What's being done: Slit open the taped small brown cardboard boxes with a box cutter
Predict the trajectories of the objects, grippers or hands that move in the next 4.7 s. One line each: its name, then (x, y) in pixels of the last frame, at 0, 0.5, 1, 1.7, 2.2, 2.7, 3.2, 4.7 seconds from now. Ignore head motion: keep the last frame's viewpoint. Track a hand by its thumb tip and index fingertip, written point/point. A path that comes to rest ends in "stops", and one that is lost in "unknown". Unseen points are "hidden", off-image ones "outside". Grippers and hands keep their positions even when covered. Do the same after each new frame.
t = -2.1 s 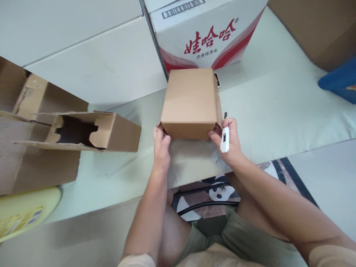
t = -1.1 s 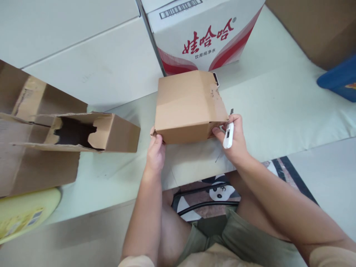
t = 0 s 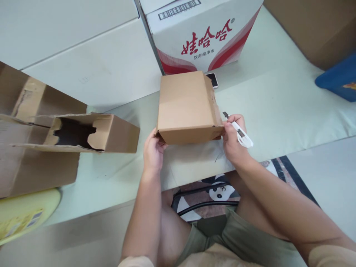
small taped brown cardboard box: (189, 108) (190, 107) (173, 99) (183, 162) (197, 153) (193, 161) (192, 164) (190, 161)
white box cutter: (240, 131) (241, 131) (244, 127) (251, 129) (348, 121) (314, 166) (308, 157) (324, 153)
left hand: (161, 136)/(163, 131) (167, 131)/(150, 123) (145, 134)/(138, 131) (142, 180)/(130, 163) (168, 156)/(165, 146) (164, 160)/(154, 151) (165, 162)/(153, 152) (155, 154)/(145, 149)
right hand: (226, 123)/(226, 125) (228, 122)/(229, 123) (228, 120)/(235, 119) (229, 121)/(234, 118) (355, 108)/(342, 102) (262, 155)/(258, 159) (251, 136)/(253, 155) (315, 120)/(292, 146)

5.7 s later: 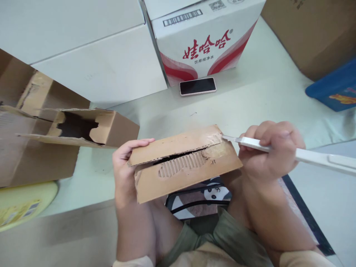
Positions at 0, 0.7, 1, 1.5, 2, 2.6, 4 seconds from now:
white box cutter: (292, 153) (291, 153) (291, 153) (287, 153) (286, 153) (283, 151) (282, 150)
left hand: (149, 152)/(147, 146) (149, 151)/(147, 145) (149, 150)/(147, 145) (145, 152)/(147, 144) (147, 151)/(147, 144) (145, 151)/(148, 144) (146, 145)/(146, 141)
right hand: (273, 127)/(263, 151) (264, 127)/(256, 151) (263, 126)/(258, 149) (258, 129)/(253, 153) (256, 129)/(251, 151) (252, 130)/(248, 150) (303, 137)/(255, 143)

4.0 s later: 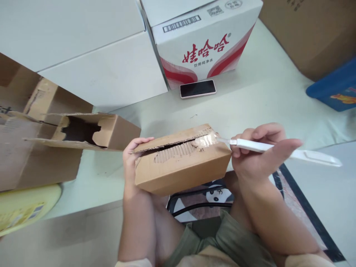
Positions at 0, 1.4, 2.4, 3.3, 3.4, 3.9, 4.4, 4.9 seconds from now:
small taped brown cardboard box: (181, 159) (183, 127) (179, 125) stops
white box cutter: (281, 151) (213, 159) stops
left hand: (147, 148)/(147, 143) (177, 157)/(166, 136) (162, 147)/(152, 135) (166, 150)/(162, 141) (166, 150)/(163, 142) (165, 149)/(163, 144) stops
right hand: (301, 138)/(255, 144) (186, 163)/(193, 142) (188, 158)/(193, 143) (192, 154)/(196, 143) stops

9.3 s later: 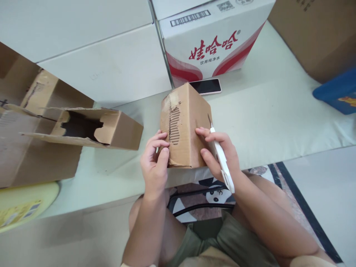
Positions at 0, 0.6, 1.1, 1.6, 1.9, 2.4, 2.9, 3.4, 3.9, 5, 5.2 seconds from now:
left hand: (167, 146)/(168, 146) (167, 146)/(168, 147) (166, 146)/(168, 147) (166, 145)/(168, 147) (166, 145)/(168, 147) (165, 145)/(167, 147) (165, 145)/(168, 147) (165, 145)/(167, 147) (165, 145)/(167, 147) (174, 148)/(168, 146) (168, 148)/(162, 141)

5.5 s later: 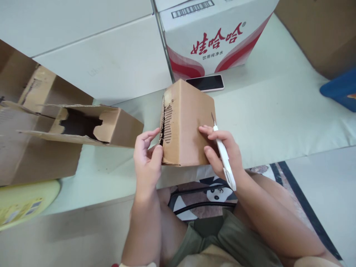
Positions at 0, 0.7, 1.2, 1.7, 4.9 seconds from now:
small taped brown cardboard box: (186, 124) (215, 109) (204, 116) (208, 115) hidden
white box cutter: (224, 156) (251, 159) (278, 159) (301, 192) (278, 187)
left hand: (161, 146)/(156, 136) (178, 161)/(184, 166) (168, 157)/(168, 137) (176, 158)/(176, 138) unknown
right hand: (204, 148)/(207, 140) (233, 142)/(236, 132) (261, 147)/(256, 137) (258, 180)/(263, 162) (230, 161)/(248, 161)

